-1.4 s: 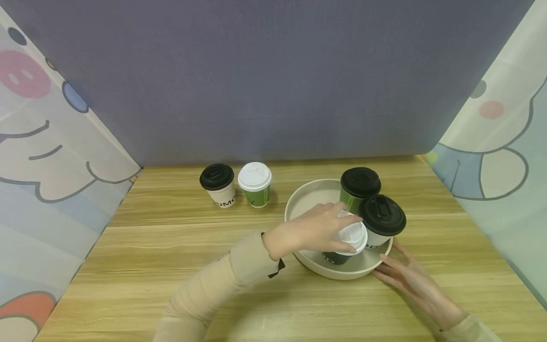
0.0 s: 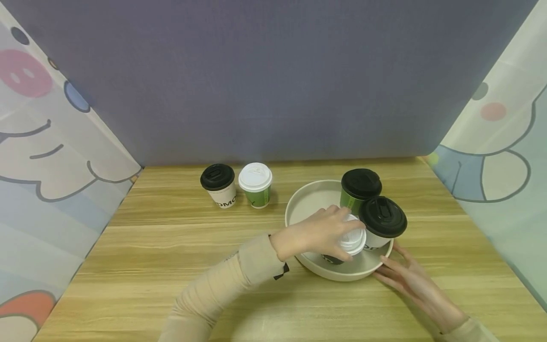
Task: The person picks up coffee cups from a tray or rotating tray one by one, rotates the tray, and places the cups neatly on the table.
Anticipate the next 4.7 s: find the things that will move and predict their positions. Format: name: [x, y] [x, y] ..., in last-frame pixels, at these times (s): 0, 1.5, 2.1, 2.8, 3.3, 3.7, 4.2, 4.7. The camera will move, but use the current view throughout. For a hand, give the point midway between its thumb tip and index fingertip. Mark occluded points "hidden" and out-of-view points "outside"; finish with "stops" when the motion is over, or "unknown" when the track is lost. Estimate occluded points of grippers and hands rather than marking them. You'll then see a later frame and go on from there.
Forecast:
black coffee cup with white lid: [344, 239] [293, 202] [262, 202] [230, 206] [222, 210] [219, 211] stops
left hand: [361, 248] [305, 206] [268, 202] [235, 206] [226, 208] stops

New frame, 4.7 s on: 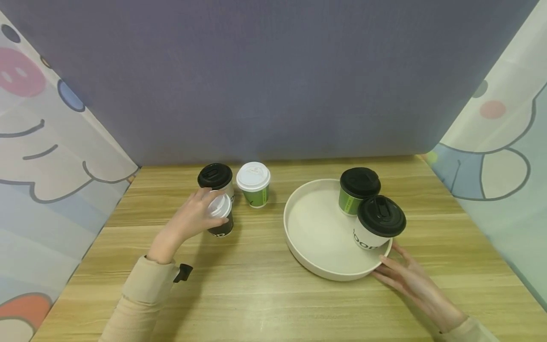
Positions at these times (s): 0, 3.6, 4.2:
left hand: [221, 208] [318, 272] [304, 261]
right hand: [393, 255] [397, 244] [391, 255]

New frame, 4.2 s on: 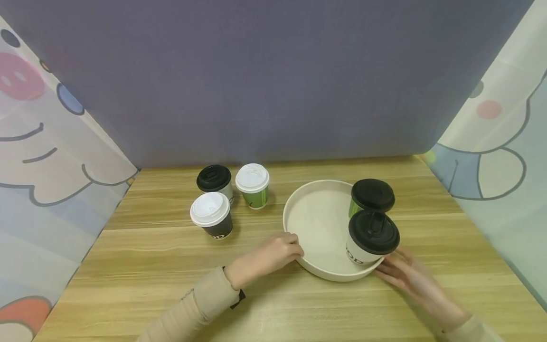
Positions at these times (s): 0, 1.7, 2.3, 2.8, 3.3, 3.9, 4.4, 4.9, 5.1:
white coffee cup with black lid: [371, 237] [371, 237] [371, 237] [371, 237] [371, 237] [371, 237] [371, 237] [355, 247] [355, 248]
left hand: [303, 261] [333, 280] [313, 272] [305, 264] [306, 262] [328, 243] [349, 238] [364, 248] [367, 253]
right hand: [390, 255] [396, 241] [389, 252] [391, 259] stops

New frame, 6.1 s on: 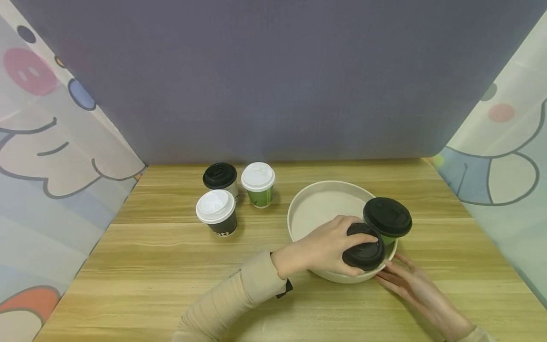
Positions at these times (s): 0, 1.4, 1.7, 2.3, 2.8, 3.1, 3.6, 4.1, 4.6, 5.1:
white coffee cup with black lid: [360, 249] [288, 203] [276, 202] [266, 206] [264, 210] [263, 211] stops
left hand: [373, 262] [297, 208] [285, 205] [273, 207] [270, 210] [269, 211] [268, 212] stops

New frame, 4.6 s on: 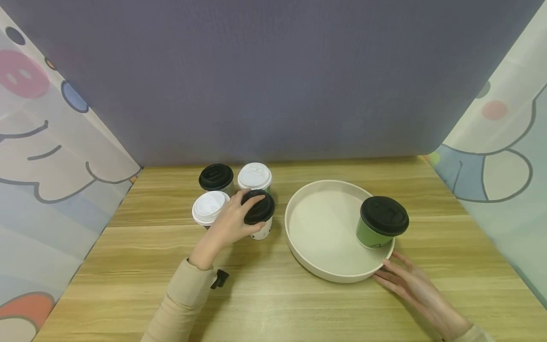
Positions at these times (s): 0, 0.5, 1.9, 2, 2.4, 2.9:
left hand: [262, 213] [262, 213] [327, 272] [329, 276] [326, 277] [315, 270]

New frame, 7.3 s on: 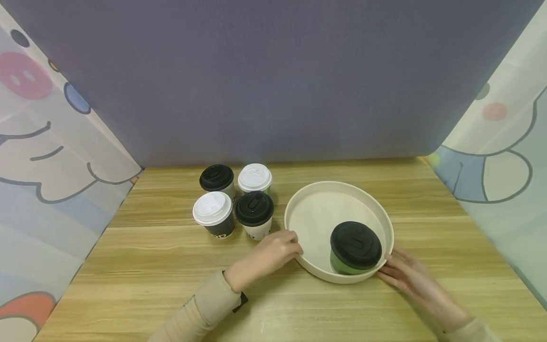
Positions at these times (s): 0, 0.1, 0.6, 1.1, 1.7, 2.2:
left hand: [302, 259] [301, 258] [301, 258] [318, 246] [346, 239] [367, 249]

